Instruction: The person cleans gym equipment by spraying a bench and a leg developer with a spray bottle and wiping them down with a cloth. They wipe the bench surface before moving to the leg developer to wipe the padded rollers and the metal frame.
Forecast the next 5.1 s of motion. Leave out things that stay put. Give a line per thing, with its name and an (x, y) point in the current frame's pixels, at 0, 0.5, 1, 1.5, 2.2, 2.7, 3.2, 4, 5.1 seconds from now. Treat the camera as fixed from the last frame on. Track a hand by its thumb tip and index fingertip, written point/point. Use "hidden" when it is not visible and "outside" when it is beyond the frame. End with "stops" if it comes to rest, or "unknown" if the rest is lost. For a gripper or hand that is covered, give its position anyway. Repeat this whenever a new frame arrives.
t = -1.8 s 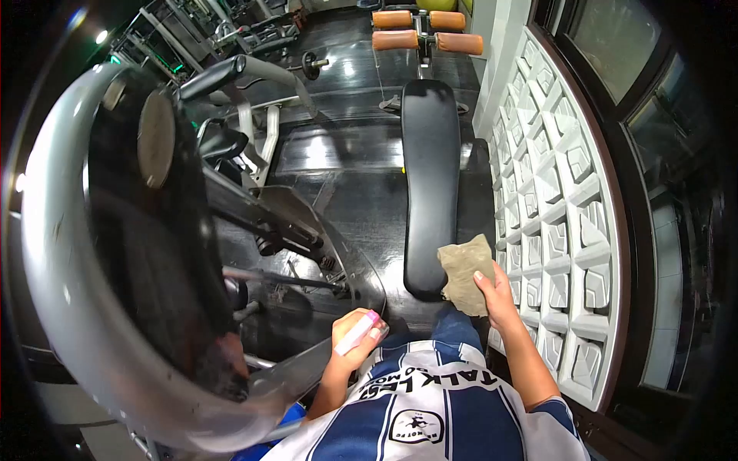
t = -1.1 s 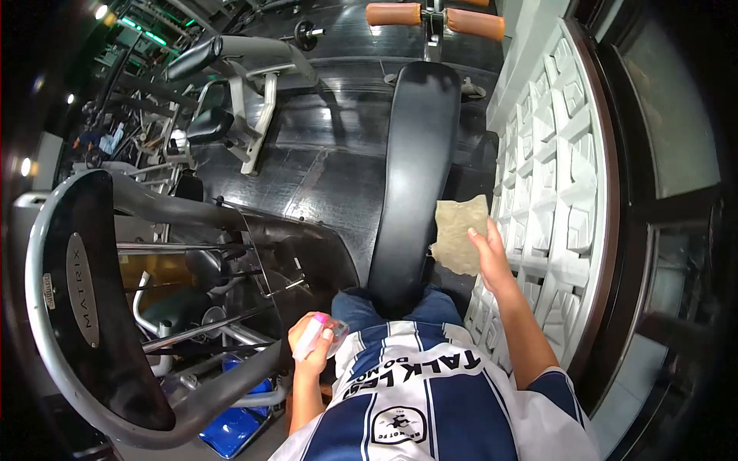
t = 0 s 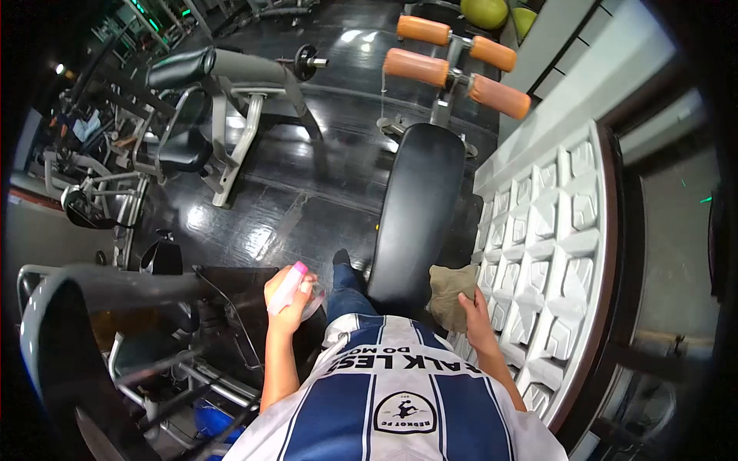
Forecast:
clear spray bottle with pink nozzle: (295, 289) (222, 189) (223, 162) (294, 85) (361, 47) (375, 85) (399, 176) (432, 188) (421, 223)
khaki cleaning cloth: (452, 296) (338, 189) (334, 155) (390, 138) (395, 63) (388, 113) (428, 212) (429, 232) (400, 242)
left hand: (306, 280)/(309, 277) (232, 180)/(235, 180) (233, 156)/(236, 157) (305, 86)/(307, 89) (363, 48)/(377, 55) (379, 90)/(392, 103) (394, 182)/(416, 206) (427, 191)/(430, 219) (408, 227)/(407, 231)
right hand: (462, 290)/(460, 278) (343, 180)/(346, 176) (340, 150)/(342, 145) (400, 136)/(400, 139) (406, 62)/(410, 62) (386, 123)/(400, 134) (408, 219)/(423, 233) (413, 226)/(443, 244) (398, 258)/(406, 250)

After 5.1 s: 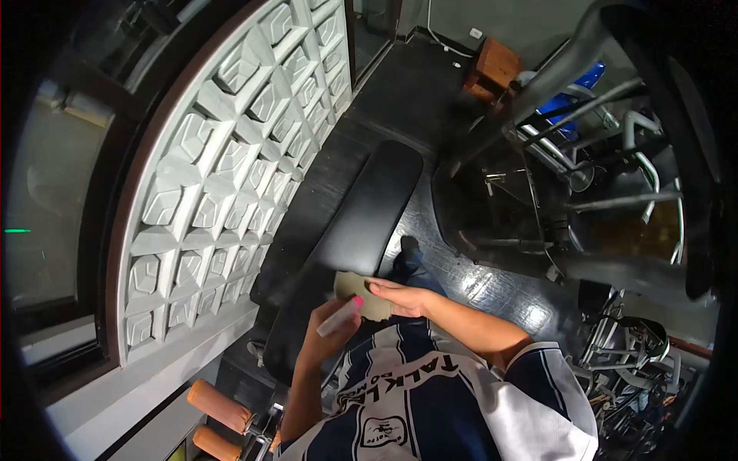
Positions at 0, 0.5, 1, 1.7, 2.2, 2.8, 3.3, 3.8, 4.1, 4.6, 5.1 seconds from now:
clear spray bottle with pink nozzle: (340, 318) (379, 202) (374, 193) (327, 300) (308, 378) (319, 332) (349, 221) (365, 218) stops
khaki cleaning cloth: (362, 295) (406, 193) (423, 227) (378, 311) (366, 360) (361, 340) (404, 263) (423, 190) (408, 154) (407, 170) (411, 168)
left hand: (356, 317)/(356, 311) (391, 197)/(387, 202) (381, 185)/(375, 197) (330, 290)/(332, 303) (303, 367)/(310, 371) (318, 323)/(322, 330) (358, 215)/(354, 217) (371, 195)/(372, 202) stops
right hand: (369, 280)/(354, 281) (415, 188)/(407, 192) (426, 216)/(424, 226) (373, 304)/(379, 310) (358, 364)/(366, 362) (356, 339)/(361, 339) (404, 260)/(402, 264) (422, 186)/(422, 189) (409, 160)/(411, 152) (411, 178)/(405, 165) (416, 176)/(410, 163)

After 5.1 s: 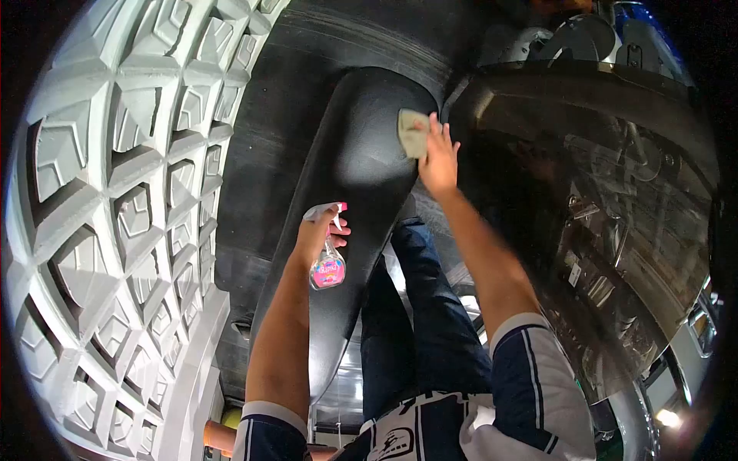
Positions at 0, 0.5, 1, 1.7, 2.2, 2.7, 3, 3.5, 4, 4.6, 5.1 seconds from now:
clear spray bottle with pink nozzle: (327, 249) (328, 247) (328, 248) (327, 248) (328, 248) (328, 247) (328, 247) (328, 247) (325, 260) (310, 313) (315, 299)
khaki cleaning cloth: (415, 134) (360, 92) (406, 86) (418, 102) (416, 143) (325, 124) (368, 83) (394, 199) (377, 182) (375, 145) (392, 163)
left hand: (335, 203)/(342, 205) (337, 203)/(343, 206) (338, 202)/(342, 206) (337, 201)/(342, 206) (336, 201)/(343, 205) (335, 202)/(340, 205) (335, 200)/(341, 205) (334, 201)/(342, 205) (320, 212)/(333, 209) (286, 281)/(303, 276) (299, 262)/(311, 255)
right hand: (424, 150)/(414, 123) (347, 105)/(342, 82) (391, 85)/(391, 62) (402, 102)/(406, 73) (415, 156)/(395, 134) (312, 149)/(312, 147) (360, 94)/(347, 83) (394, 220)/(379, 198) (373, 201)/(351, 183) (351, 144)/(365, 114) (395, 176)/(372, 155)

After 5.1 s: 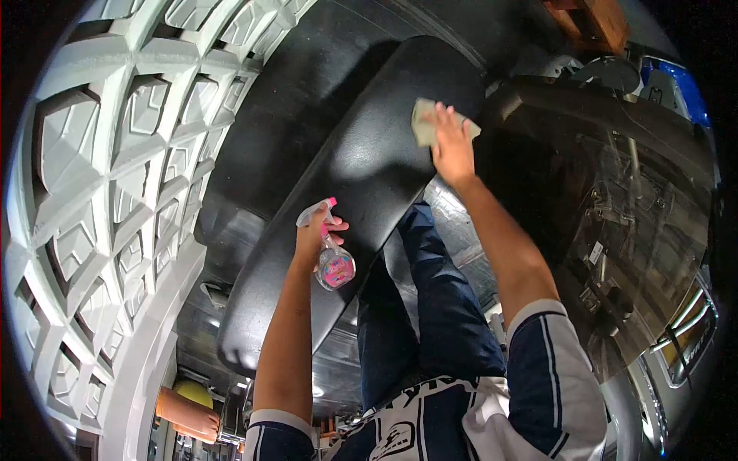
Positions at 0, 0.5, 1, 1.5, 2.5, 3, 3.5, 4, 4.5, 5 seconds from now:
clear spray bottle with pink nozzle: (330, 248) (330, 247) (330, 245) (331, 246) (309, 275) (287, 298) stops
khaki cleaning cloth: (442, 123) (340, 154) (446, 80) (412, 189) (402, 175) (402, 170) (349, 246) (346, 198) (433, 126) (400, 209)
left hand: (324, 200)/(332, 200) (323, 198)/(332, 199) (324, 198)/(332, 199) (320, 198)/(330, 203) (291, 232)/(305, 225) (274, 260)/(286, 254) (275, 258)/(286, 254) stops
right hand: (440, 137)/(427, 110) (327, 183)/(309, 166) (421, 75)/(429, 50) (412, 207)/(393, 194) (396, 189)/(411, 165) (401, 187)/(397, 160) (342, 264)/(320, 250) (329, 214)/(311, 191) (431, 139)/(432, 113) (395, 221)/(378, 209)

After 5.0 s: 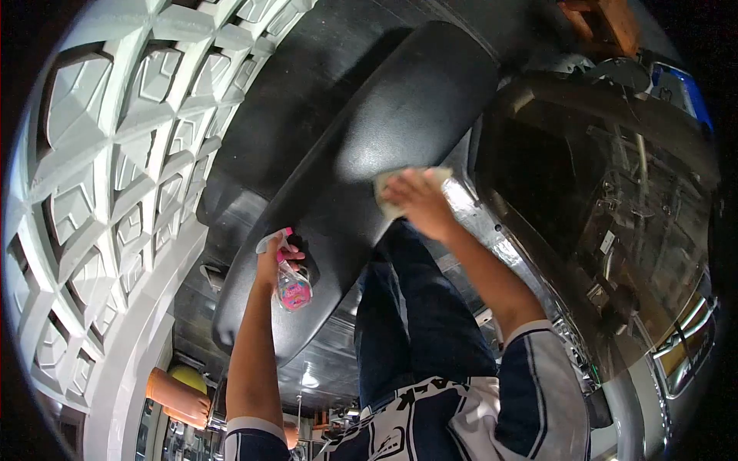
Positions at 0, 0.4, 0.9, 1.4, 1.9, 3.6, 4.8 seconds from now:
clear spray bottle with pink nozzle: (288, 273) (288, 273) (287, 275) (276, 340) (280, 341) stops
khaki cleaning cloth: (409, 190) (385, 124) (415, 163) (356, 231) (346, 267) (370, 213) (326, 313)
left hand: (278, 229)/(289, 229) (278, 229)/(289, 232) (279, 232)/(289, 229) (244, 317)/(264, 313) (254, 319)/(271, 320) (255, 315)/(272, 316) (257, 324)/(269, 315)
right hand: (404, 202)/(387, 188) (364, 130)/(362, 101) (399, 166)/(399, 139) (369, 244)/(358, 224) (348, 277)/(324, 264) (375, 227)/(357, 209) (327, 319)/(304, 310)

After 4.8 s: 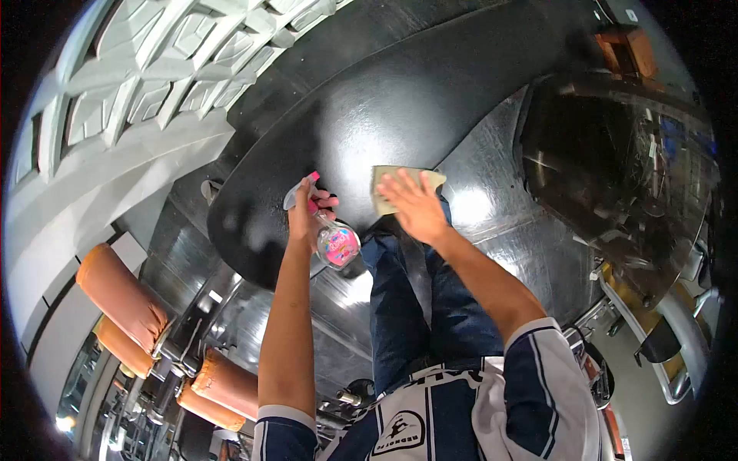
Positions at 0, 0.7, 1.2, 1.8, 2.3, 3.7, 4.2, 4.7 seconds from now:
clear spray bottle with pink nozzle: (325, 225) (282, 286) (281, 284) (279, 285) (280, 285) (291, 298) (284, 321) (263, 314)
khaki cleaning cloth: (404, 188) (331, 194) (325, 118) (416, 148) (316, 232) (314, 157) (285, 212) (309, 197)
left hand: (305, 179)/(319, 184) (250, 256)/(266, 248) (253, 253)/(269, 246) (253, 253)/(270, 246) (254, 252)/(271, 247) (261, 273)/(277, 260) (267, 307)/(277, 294) (246, 300)/(257, 293)
right hand: (398, 202)/(378, 176) (326, 210)/(299, 193) (304, 129)/(294, 101) (418, 163)/(406, 138) (310, 247)/(285, 236) (301, 165)/(286, 140) (291, 224)/(262, 218) (315, 209)/(287, 195)

